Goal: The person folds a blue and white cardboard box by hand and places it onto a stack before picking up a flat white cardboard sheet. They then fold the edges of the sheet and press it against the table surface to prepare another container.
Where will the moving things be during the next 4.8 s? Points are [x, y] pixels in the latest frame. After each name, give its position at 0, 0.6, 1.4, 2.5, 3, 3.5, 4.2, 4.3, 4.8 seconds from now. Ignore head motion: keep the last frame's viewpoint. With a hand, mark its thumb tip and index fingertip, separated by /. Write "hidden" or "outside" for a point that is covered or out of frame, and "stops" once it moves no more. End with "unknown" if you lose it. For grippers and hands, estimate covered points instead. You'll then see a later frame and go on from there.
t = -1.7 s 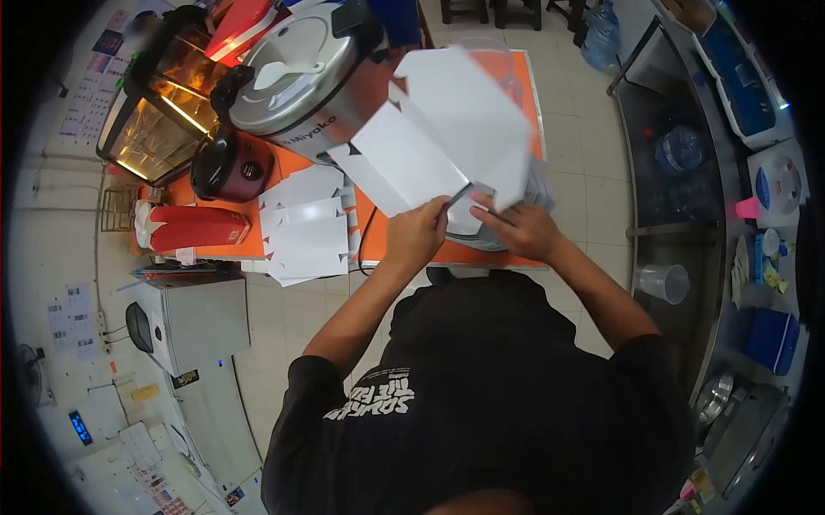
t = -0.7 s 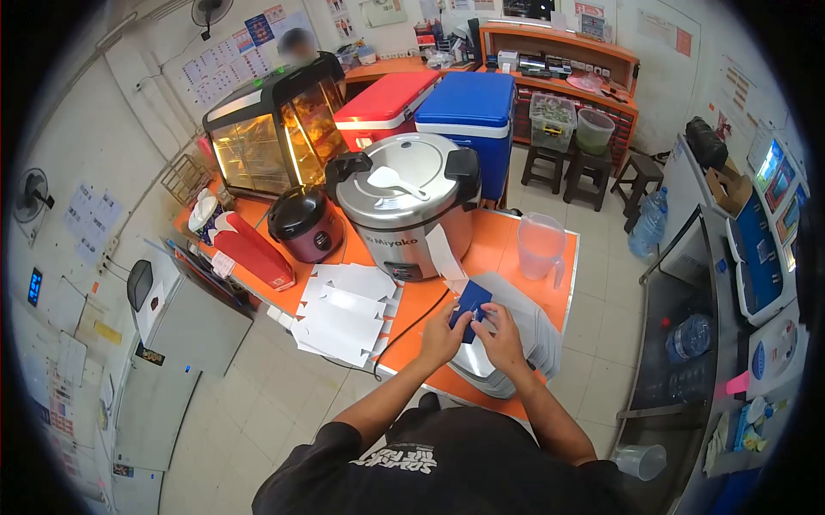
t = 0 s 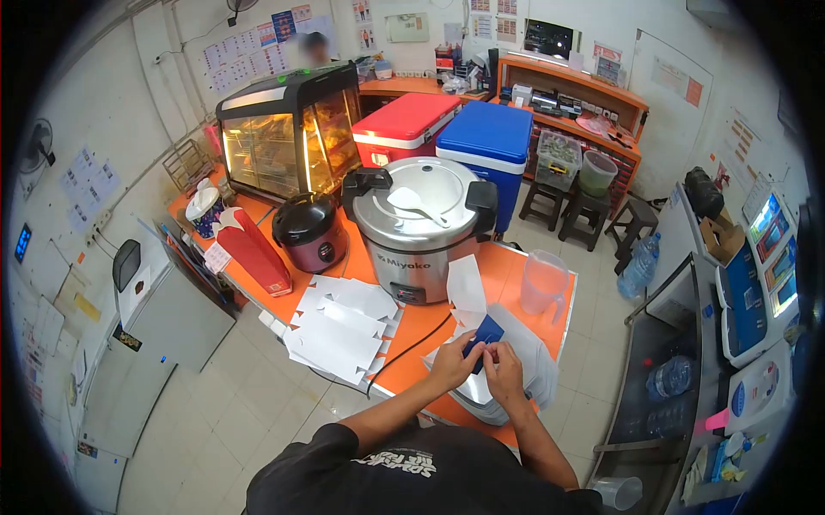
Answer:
blue and white cardboard box blank: [473, 313] [469, 332] [472, 326] [482, 323] [483, 334] [491, 326] [467, 346] [477, 343] [489, 354]
left hand: [482, 342]/[477, 330] [465, 329]/[477, 337] [485, 336]/[492, 336] [500, 358]/[496, 350] [506, 359]/[505, 338] [496, 363]/[505, 348] [505, 389]/[508, 381] [504, 389]/[506, 383] [496, 392]/[495, 389]
right hand: [485, 350]/[488, 348] [488, 350]/[487, 350] [515, 343]/[511, 346] [511, 358]/[496, 351] [513, 359]/[495, 353] [520, 396]/[522, 389] [583, 433]/[615, 433] [579, 412]/[604, 413] [524, 434]/[536, 441]

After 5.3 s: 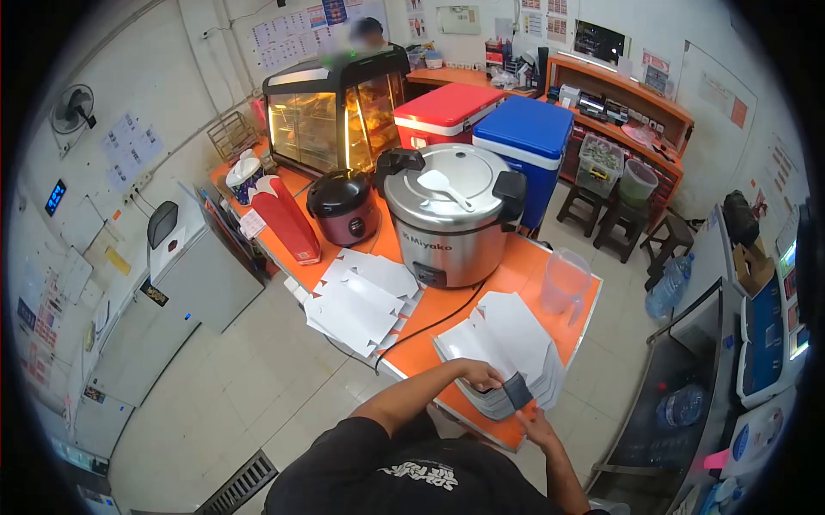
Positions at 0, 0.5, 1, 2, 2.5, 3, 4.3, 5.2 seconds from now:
blue and white cardboard box blank: [498, 345] [498, 348] [497, 349] [499, 343] [494, 341] [496, 346] [421, 309] [421, 309]
blue and white cardboard box blank: [353, 309] [353, 309] [353, 309] [353, 309] [353, 309] [354, 305] [351, 276] [399, 336]
left hand: [500, 383]/[503, 381] [510, 378]/[502, 381] [507, 383]/[505, 382] [487, 382]/[501, 358] [485, 392]/[499, 360] [407, 326]/[394, 310] [346, 284]/[347, 284] [374, 331]/[379, 341]
right hand: [517, 410]/[533, 405] [517, 392]/[511, 393] [514, 387]/[513, 390] [513, 381]/[520, 388] [506, 376]/[532, 395] [504, 382]/[535, 397] [373, 308]/[382, 295] [380, 321]/[390, 317]

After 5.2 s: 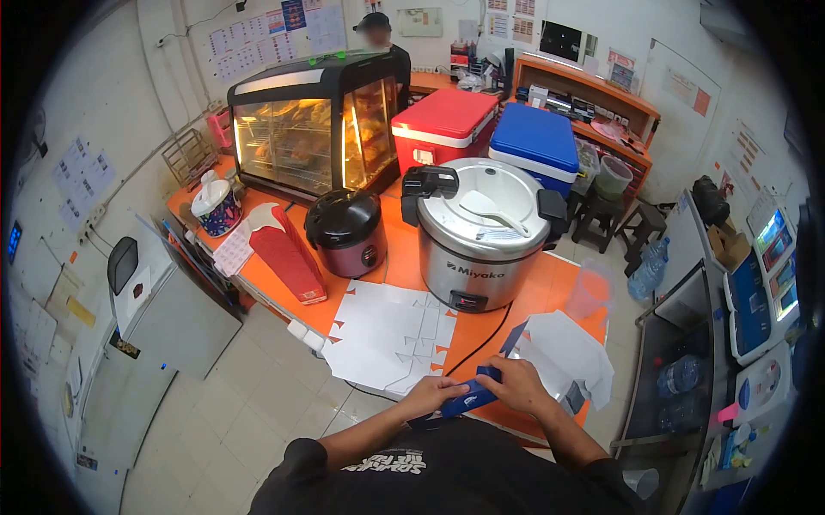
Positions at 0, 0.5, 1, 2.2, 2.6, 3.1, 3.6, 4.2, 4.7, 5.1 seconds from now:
blue and white cardboard box blank: [483, 380] [497, 383] [514, 353] [526, 338] [540, 328] [543, 354] [545, 361] stops
left hand: [465, 385]/[465, 391] [485, 393]/[487, 393] [450, 364]/[460, 348] [518, 380]/[518, 366] [550, 370]/[548, 365] [553, 385]/[554, 375] [569, 387]/[561, 394] [563, 393]/[562, 391] [535, 406]/[540, 376] [501, 351]/[494, 342]
right hand: [482, 374]/[486, 367] [495, 394]/[488, 387] [524, 366]/[524, 350] [535, 372]/[532, 362] [586, 402]/[590, 397] [578, 395]/[578, 399] [579, 391]/[573, 397] [567, 389]/[583, 399] [555, 390]/[584, 399] [560, 389]/[585, 397]

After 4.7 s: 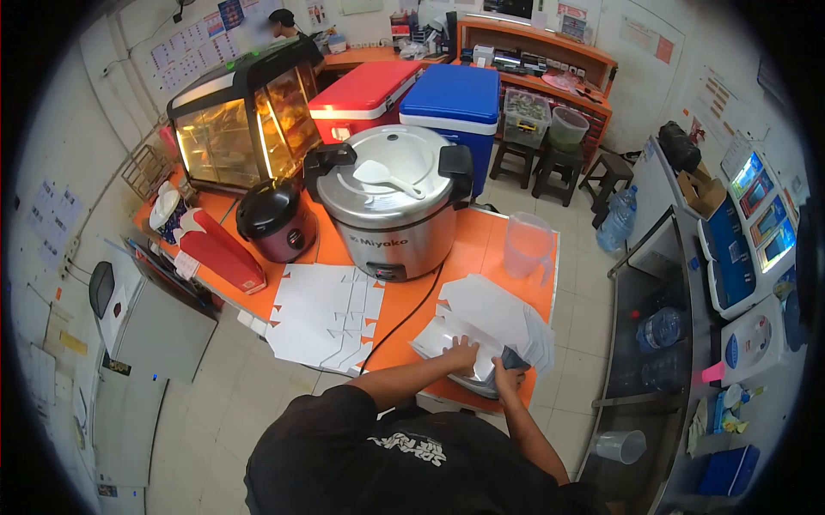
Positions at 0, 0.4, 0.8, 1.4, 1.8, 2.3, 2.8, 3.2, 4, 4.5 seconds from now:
stack of flat white cardboard sheets: [325, 317] [325, 317] [331, 314] [333, 315] [339, 316] [343, 315] [345, 314] [343, 315] [327, 313] [308, 281]
left hand: [471, 375]/[476, 343] [419, 320]/[413, 310] [283, 317]/[259, 310] [293, 322]/[273, 311] [307, 322]/[287, 312] [311, 309]/[300, 308] [314, 306]/[312, 307] [309, 303]/[307, 304] [288, 297]/[284, 292] [266, 293]/[260, 284]
right hand: [492, 357]/[530, 364] [498, 355]/[532, 363] [506, 368]/[530, 360] [359, 333]/[377, 318] [359, 311]/[375, 315] [363, 311]/[376, 317] [364, 307]/[371, 314] [363, 306]/[373, 311] [362, 317]/[379, 307] [321, 282]/[340, 244]

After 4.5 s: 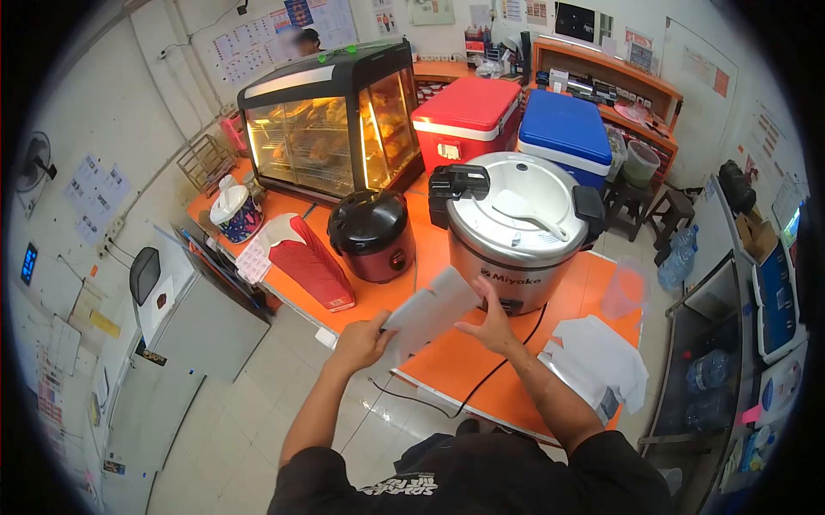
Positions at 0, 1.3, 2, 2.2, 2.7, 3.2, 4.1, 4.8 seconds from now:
stack of flat white cardboard sheets: [429, 313] [439, 321] [439, 315] [439, 321] [442, 315] [442, 324] [435, 335] [427, 327]
left hand: [393, 327]/[385, 316] [393, 319]/[367, 297] [395, 307]/[384, 296] [396, 313]/[384, 300] [397, 313]/[386, 298] [392, 317]/[382, 303] [392, 324]/[388, 308] [375, 313]/[373, 302]
right hand: [458, 319]/[480, 279] [485, 322]/[484, 315] [479, 323]/[486, 315] [479, 332]/[485, 325] [480, 331]/[486, 323] [482, 339]/[486, 331] [481, 356]/[485, 351] [476, 349]/[485, 336]

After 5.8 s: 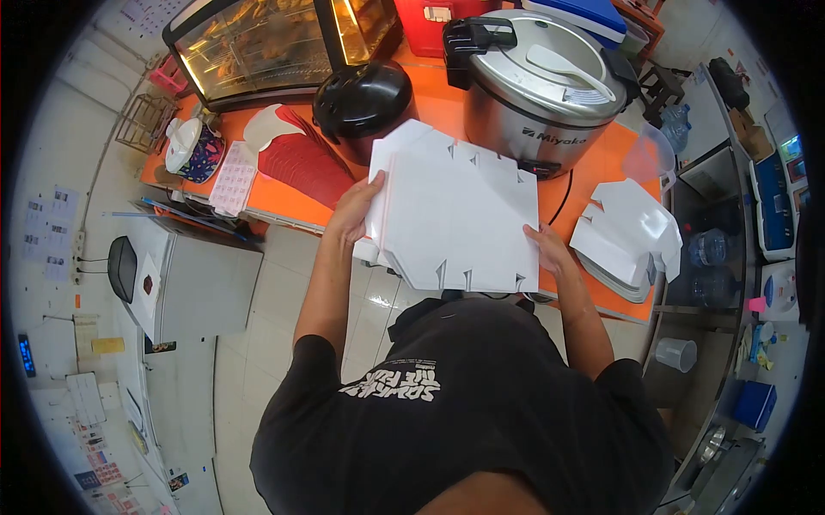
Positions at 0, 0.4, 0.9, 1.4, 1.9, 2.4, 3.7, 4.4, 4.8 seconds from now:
stack of flat white cardboard sheets: [455, 212] [451, 209] [450, 194] [440, 192] [430, 198] [445, 203] [496, 198] [492, 197] [489, 199]
left hand: [380, 169]/[398, 174] [363, 175]/[381, 174] [343, 174]/[367, 163] [319, 176]/[344, 165] [323, 186]/[353, 175] [378, 214]/[381, 191] [440, 202]/[435, 193] [439, 201]/[429, 190] [438, 206]/[432, 196]
right hand: [525, 223]/[522, 219] [527, 220]/[521, 213] [536, 208]/[526, 196] [538, 190]/[526, 177] [518, 182]/[507, 170] [522, 196]/[516, 181] [541, 208]/[544, 199] [537, 206]/[538, 197] [534, 206]/[534, 200]

